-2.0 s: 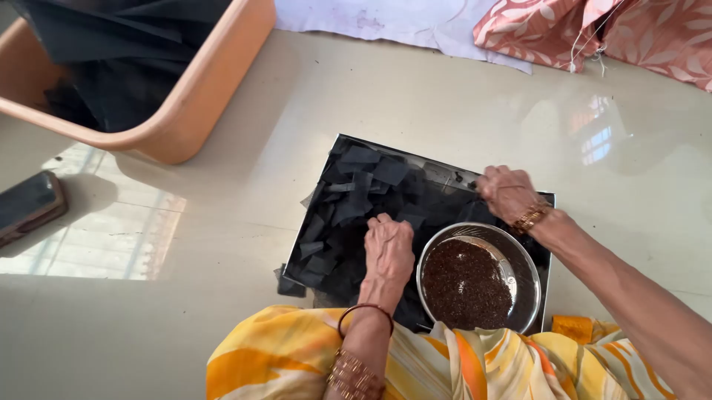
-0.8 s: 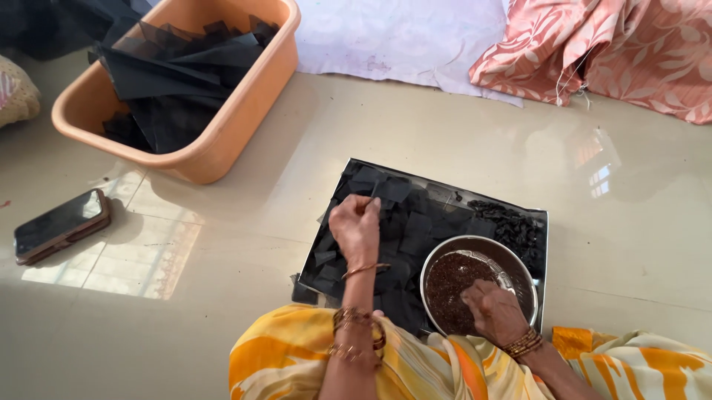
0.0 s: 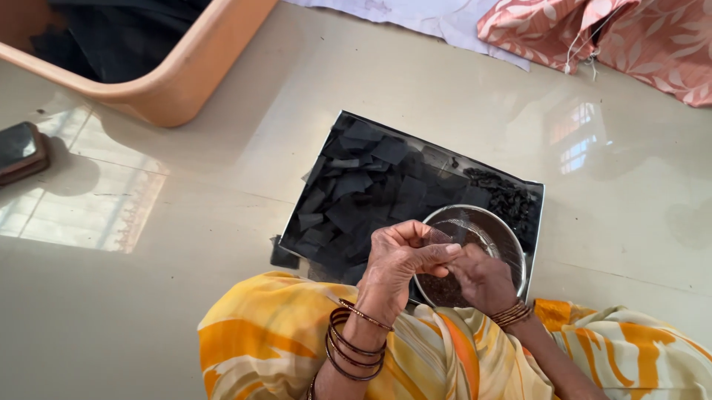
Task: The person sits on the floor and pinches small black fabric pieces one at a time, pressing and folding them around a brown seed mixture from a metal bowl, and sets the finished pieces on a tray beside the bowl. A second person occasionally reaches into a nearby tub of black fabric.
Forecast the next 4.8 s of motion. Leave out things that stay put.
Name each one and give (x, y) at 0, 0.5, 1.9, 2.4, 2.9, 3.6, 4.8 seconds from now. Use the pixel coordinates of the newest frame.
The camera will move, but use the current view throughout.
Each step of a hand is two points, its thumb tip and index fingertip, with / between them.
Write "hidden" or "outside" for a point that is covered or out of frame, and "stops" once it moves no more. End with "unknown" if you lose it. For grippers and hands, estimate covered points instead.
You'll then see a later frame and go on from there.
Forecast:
small black fabric square: (451, 236) (472, 259) (373, 232) (248, 229) (265, 240) hidden (393, 178)
left hand: (452, 247)/(441, 242) (453, 238)/(467, 259) (377, 220)/(371, 226) (242, 235)/(238, 231) (264, 246)/(260, 239) (330, 156)/(331, 148) (389, 171)/(396, 167)
right hand: (451, 268)/(452, 261) (495, 255)/(485, 254) (452, 263)/(457, 261) (309, 268)/(319, 258) (318, 259)/(322, 258) (354, 237)/(360, 236) (436, 286)/(422, 264)

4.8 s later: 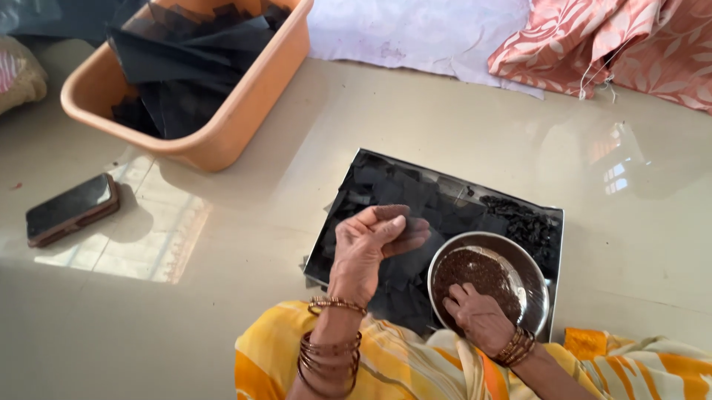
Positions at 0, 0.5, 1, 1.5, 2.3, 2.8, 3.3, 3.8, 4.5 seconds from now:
small black fabric square: (403, 223) (365, 224) (417, 241) (465, 292) (471, 290) (465, 289) (470, 300) (474, 297) (479, 295)
left hand: (398, 217)/(405, 212) (362, 222)/(369, 224) (414, 256)/(412, 239) (464, 298)/(473, 287) (463, 294)/(474, 283) (462, 293)/(467, 284) (457, 284)/(461, 287) (461, 284)/(463, 286) (458, 283)/(464, 279)
right hand: (461, 323)/(445, 300) (469, 307)/(465, 298) (476, 297)/(473, 294) (485, 297)/(467, 285) (507, 292)/(489, 276) (485, 297)/(479, 290) (486, 296)/(482, 290) (492, 287)/(482, 285) (500, 304)/(486, 286)

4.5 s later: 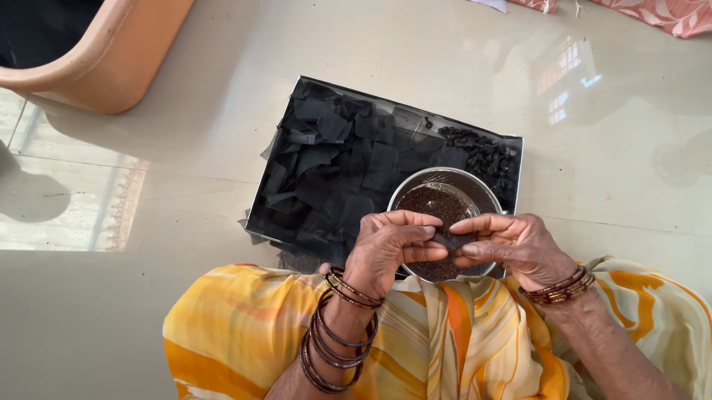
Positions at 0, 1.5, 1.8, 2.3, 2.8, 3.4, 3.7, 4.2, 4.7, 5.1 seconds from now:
small black fabric square: (449, 239) (455, 233) (446, 234) (441, 230) (444, 227) (439, 229) (448, 227) (457, 252) (477, 238) (468, 235)
left hand: (428, 228)/(435, 223) (441, 235)/(444, 229) (435, 234)/(434, 226) (428, 233)/(427, 210) (432, 230)/(433, 216) (428, 219)/(422, 202) (439, 220)/(450, 216) (447, 248)/(455, 236) (476, 245)/(474, 236) (476, 245)/(478, 225)
right hand: (472, 247)/(457, 229) (464, 241)/(455, 233) (460, 242)/(454, 231) (452, 243)/(441, 230) (459, 235)/(456, 226) (444, 244)/(441, 231) (459, 235)/(452, 225) (463, 255)/(456, 244) (481, 246)/(476, 236) (476, 237)/(471, 224)

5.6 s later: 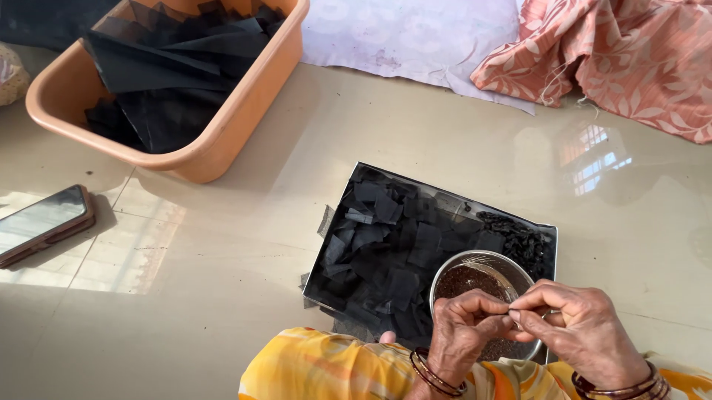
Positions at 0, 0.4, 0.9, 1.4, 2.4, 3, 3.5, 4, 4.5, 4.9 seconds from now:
small black fabric square: (511, 317) (514, 333) (520, 336) (528, 339) (518, 342) (522, 353) (518, 367) (535, 372) (534, 371) (540, 371)
left hand: (509, 319)/(509, 313) (508, 332)/(511, 329) (511, 335)/(511, 329) (514, 338)/(515, 331) (509, 344)/(512, 336) (520, 353)/(519, 353) (516, 368)/(516, 355) (537, 373)/(535, 371) (522, 363)/(524, 360) (537, 378)/(538, 375)
right hand: (513, 311)/(508, 305) (523, 338)/(521, 327) (542, 347)/(530, 338) (536, 341)/(534, 327) (543, 362)/(522, 334) (520, 362)/(523, 348) outside/(522, 365) (540, 368)/(540, 383) outside/(551, 364) outside/(547, 366)

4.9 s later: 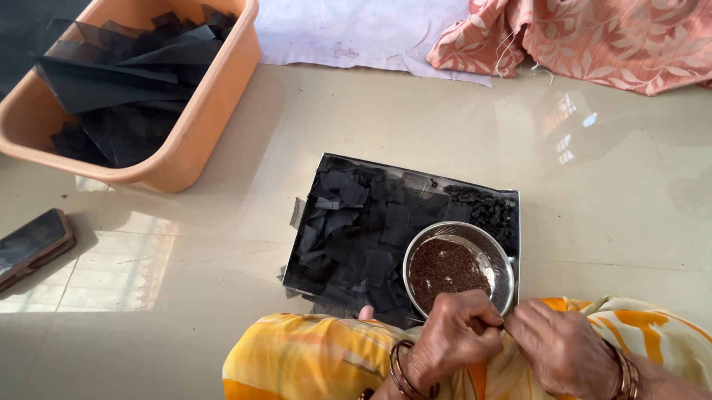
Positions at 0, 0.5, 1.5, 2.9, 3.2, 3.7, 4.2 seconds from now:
small black fabric square: (503, 326) (501, 325) (490, 325) (474, 296) (456, 279) (461, 294) (459, 289)
left hand: (497, 333)/(498, 330) (490, 326)/(490, 321) (484, 329)/(485, 321) (467, 299)/(471, 293) (445, 273)/(449, 278) (460, 291)/(458, 292) (452, 282)/(455, 276)
right hand: (530, 357)/(510, 321) (506, 335)/(505, 332) (505, 352)/(498, 337) (476, 293)/(482, 307) (470, 293)/(464, 275) (461, 292)/(460, 291) (469, 289)/(468, 290)

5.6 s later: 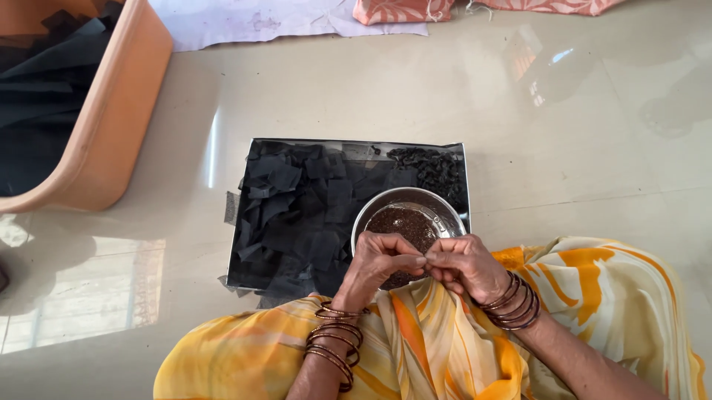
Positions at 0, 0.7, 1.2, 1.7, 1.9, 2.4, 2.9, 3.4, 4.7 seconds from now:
small black fabric square: (427, 263) (420, 194) (398, 165) hidden hidden hidden hidden hidden hidden
small black fabric square: hidden hidden hidden hidden hidden (383, 240) (399, 248) (408, 246) (381, 229)
left hand: (420, 258)/(419, 257) (334, 225)/(333, 213) (339, 259)/(335, 253) (333, 246)/(328, 242) (337, 243)/(331, 228) (373, 237)/(371, 229) (391, 240)/(392, 238) (403, 242)/(396, 241) (364, 220)/(370, 214)
right hand: (433, 252)/(432, 264) (426, 192)/(423, 196) (404, 169)/(409, 179) (413, 245)/(423, 247) (408, 281)/(412, 266) (416, 265)/(407, 254) (419, 238)/(418, 239) (413, 248)/(410, 243) (423, 224)/(420, 221)

